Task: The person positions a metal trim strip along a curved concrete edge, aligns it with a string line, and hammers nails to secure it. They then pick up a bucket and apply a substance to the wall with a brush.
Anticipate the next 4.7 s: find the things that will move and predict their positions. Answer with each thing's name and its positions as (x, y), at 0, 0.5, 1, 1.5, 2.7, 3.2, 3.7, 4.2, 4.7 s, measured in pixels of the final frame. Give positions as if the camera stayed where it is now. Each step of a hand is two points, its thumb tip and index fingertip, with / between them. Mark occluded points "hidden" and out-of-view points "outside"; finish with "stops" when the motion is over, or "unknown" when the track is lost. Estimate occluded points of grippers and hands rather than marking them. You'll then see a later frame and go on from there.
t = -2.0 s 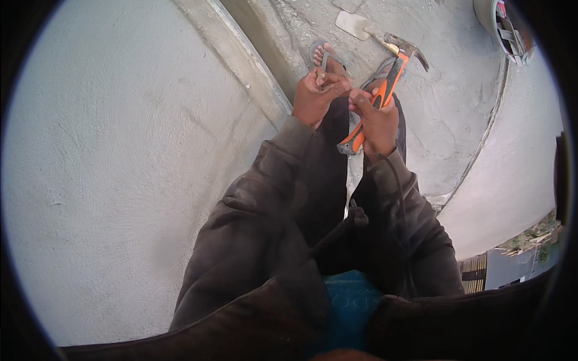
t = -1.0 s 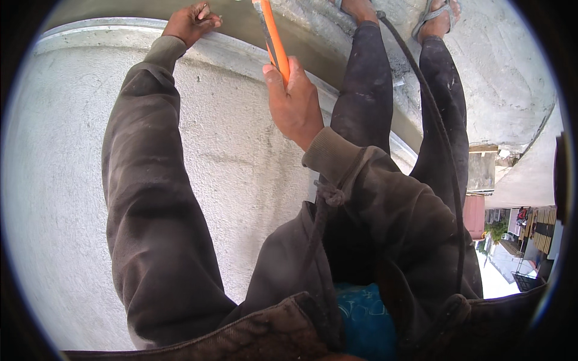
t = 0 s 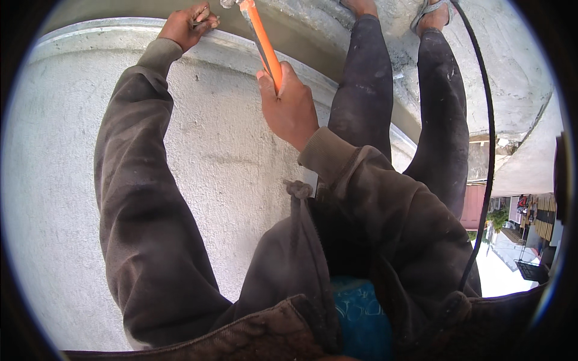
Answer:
orange-handled claw hammer: (265, 45) (274, 47) (263, 48) (264, 45) (276, 49) (258, 55) (277, 45) (271, 44) (388, 50)
left hand: (208, 21)/(192, 20) (194, 34)/(194, 20) (194, 36)/(199, 19) (195, 37)/(200, 20) (196, 38)/(201, 24) (197, 38)/(204, 24) (196, 37)/(202, 24) (197, 39)/(204, 25) (198, 26)/(192, 11)
right hand: (259, 76)/(270, 79) (266, 75)/(274, 81) (258, 77)/(267, 79) (256, 74)/(266, 78) (258, 72)/(267, 75) (254, 78)/(265, 79) (261, 70)/(271, 72) (260, 72)/(269, 74) (377, 63)/(367, 74)

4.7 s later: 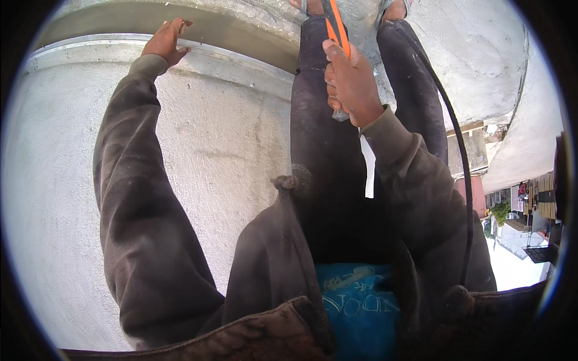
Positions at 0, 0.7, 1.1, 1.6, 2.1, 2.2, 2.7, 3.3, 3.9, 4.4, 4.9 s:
orange-handled claw hammer: (337, 34) (488, 89) (482, 114) (464, 132) (469, 138) (471, 140) (457, 148) (422, 155) (412, 158) stops
steel nail: hidden hidden hidden hidden (385, 243) (392, 235) (411, 166) (393, 137) stops
cigarette: hidden hidden (355, 230) (365, 246) (376, 245) (382, 236) hidden hidden hidden hidden hidden
left hand: (188, 40)/(183, 28) (313, 152)/(319, 144) (360, 231)/(354, 226) (365, 245)/(364, 247) (380, 239)/(378, 238) (385, 232)/(383, 232) (407, 165)/(404, 161) (387, 136)/(386, 135) (388, 139)/(387, 137) (384, 137)/(383, 135) (383, 138)/(382, 136)
right hand: (328, 46)/(324, 59) (486, 93)/(481, 101) (480, 116)/(478, 123) (464, 131)/(464, 136) (469, 139)/(469, 142) (470, 139)/(470, 143) (456, 149)/(455, 152) (420, 158)/(418, 160) (411, 164)/(408, 164) stops

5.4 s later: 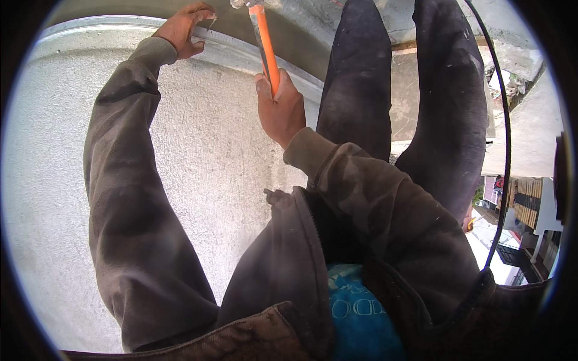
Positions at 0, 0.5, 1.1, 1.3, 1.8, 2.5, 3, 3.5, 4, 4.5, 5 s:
orange-handled claw hammer: (267, 54) (257, 57) (261, 49) (268, 49) (255, 54) (256, 52) (254, 51) outside hidden hidden hidden
red pencil: outside outside outside outside outside outside outside outside (327, 2) outside hidden
left hand: (197, 36)/(211, 17) (187, 39)/(198, 26) (188, 36)/(208, 20) (190, 36)/(209, 20) (191, 35)/(208, 21) (191, 37)/(207, 24) (185, 32)/(202, 21) (216, 4)/outside outside/(320, 4) outside unknown
right hand: (258, 80)/(265, 86) (252, 82)/(260, 88) (252, 76)/(257, 80) (252, 73)/(259, 78) (250, 73)/(261, 75) (251, 75)/(258, 79) (244, 71)/(250, 78) outside/(354, 6) unknown

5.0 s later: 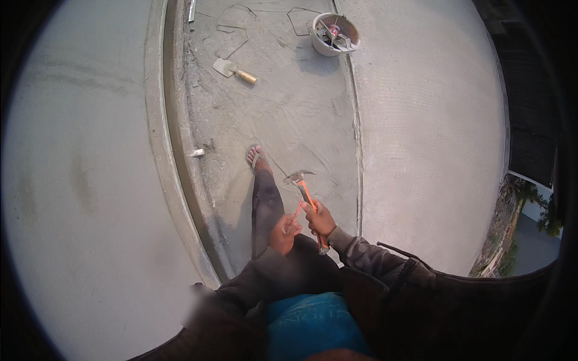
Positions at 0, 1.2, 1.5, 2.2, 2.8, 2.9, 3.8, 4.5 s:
orange-handled claw hammer: (311, 206) outside outside outside outside outside outside outside
left hand: (295, 222)/(296, 218) outside outside outside outside outside outside outside
right hand: (304, 208)/(306, 207) (337, 1)/(339, 5) outside outside outside outside outside outside

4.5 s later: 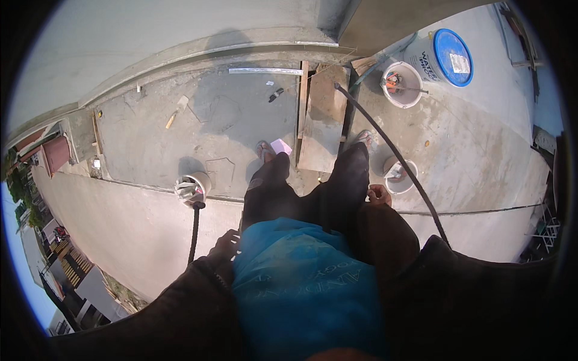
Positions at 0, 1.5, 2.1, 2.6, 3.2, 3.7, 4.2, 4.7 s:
left hand: (242, 240)/(243, 239) (254, 248)/(257, 248) (222, 231)/(226, 232) (147, 214)/(151, 215) (101, 198)/(104, 199) (86, 188)/(89, 189) (85, 175)/(86, 177) (81, 180)/(82, 182)
right hand: (368, 188)/(370, 187) (250, 146)/(249, 151) (168, 126)/(170, 131) (112, 136)/(115, 137) (87, 134)/(90, 135) (69, 146)/(71, 146) (103, 118)/(98, 116) (102, 125)/(104, 117)

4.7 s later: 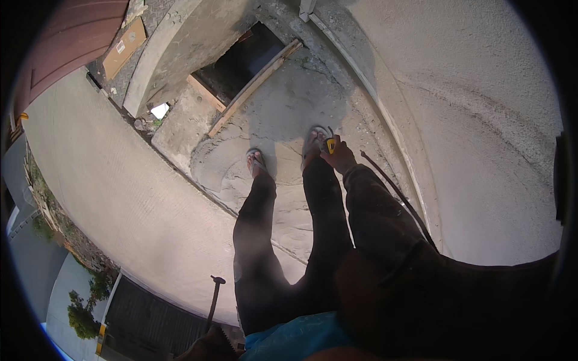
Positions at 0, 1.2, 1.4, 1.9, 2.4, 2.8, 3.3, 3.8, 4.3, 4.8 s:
yellow tape measure: (331, 144) (272, 305) (273, 312) (328, 317) (333, 319) (381, 326) (409, 315) (422, 291) (428, 279) (426, 283)
right hand: (322, 155)/(335, 138) (270, 303)/(270, 301) (275, 308)/(272, 307) (328, 314)/(324, 313) (336, 315)/(329, 314) (382, 324)/(380, 321) (399, 320)/(399, 319) (377, 304)/(376, 303) (388, 295)/(384, 295) (380, 307)/(381, 305)

